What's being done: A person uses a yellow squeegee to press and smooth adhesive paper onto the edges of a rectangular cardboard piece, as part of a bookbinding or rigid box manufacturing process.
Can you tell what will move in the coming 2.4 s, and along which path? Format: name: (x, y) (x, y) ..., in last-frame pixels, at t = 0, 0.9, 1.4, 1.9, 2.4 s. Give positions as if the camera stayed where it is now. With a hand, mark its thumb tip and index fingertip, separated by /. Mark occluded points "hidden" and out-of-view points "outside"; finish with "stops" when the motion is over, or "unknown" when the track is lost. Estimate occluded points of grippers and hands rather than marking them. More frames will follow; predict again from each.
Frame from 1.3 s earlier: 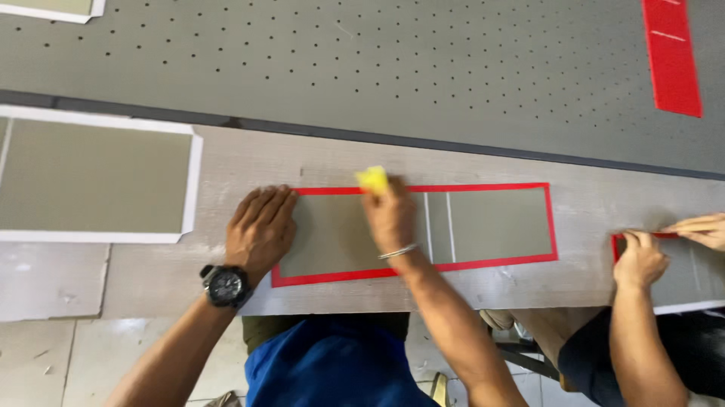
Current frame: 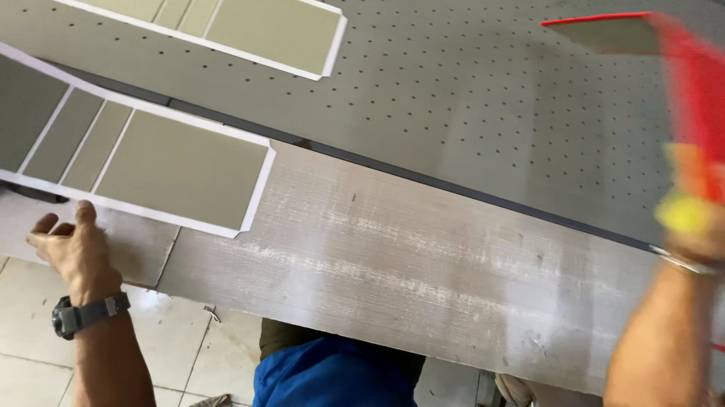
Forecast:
yellow squeegee: hidden (319, 187) (369, 236) (560, 282) (565, 249)
white-edged grey cardboard cover: (104, 145) (82, 117) (262, 192) (421, 269) (460, 370)
white-edged grey cardboard cover: (202, 18) (202, 18) (202, 18) (202, 18) (453, 177)
left hand: (84, 210)/(53, 219) (74, 155)/(61, 153) (231, 234)/(236, 237) (286, 147)/(296, 139) (354, 139)/(337, 131)

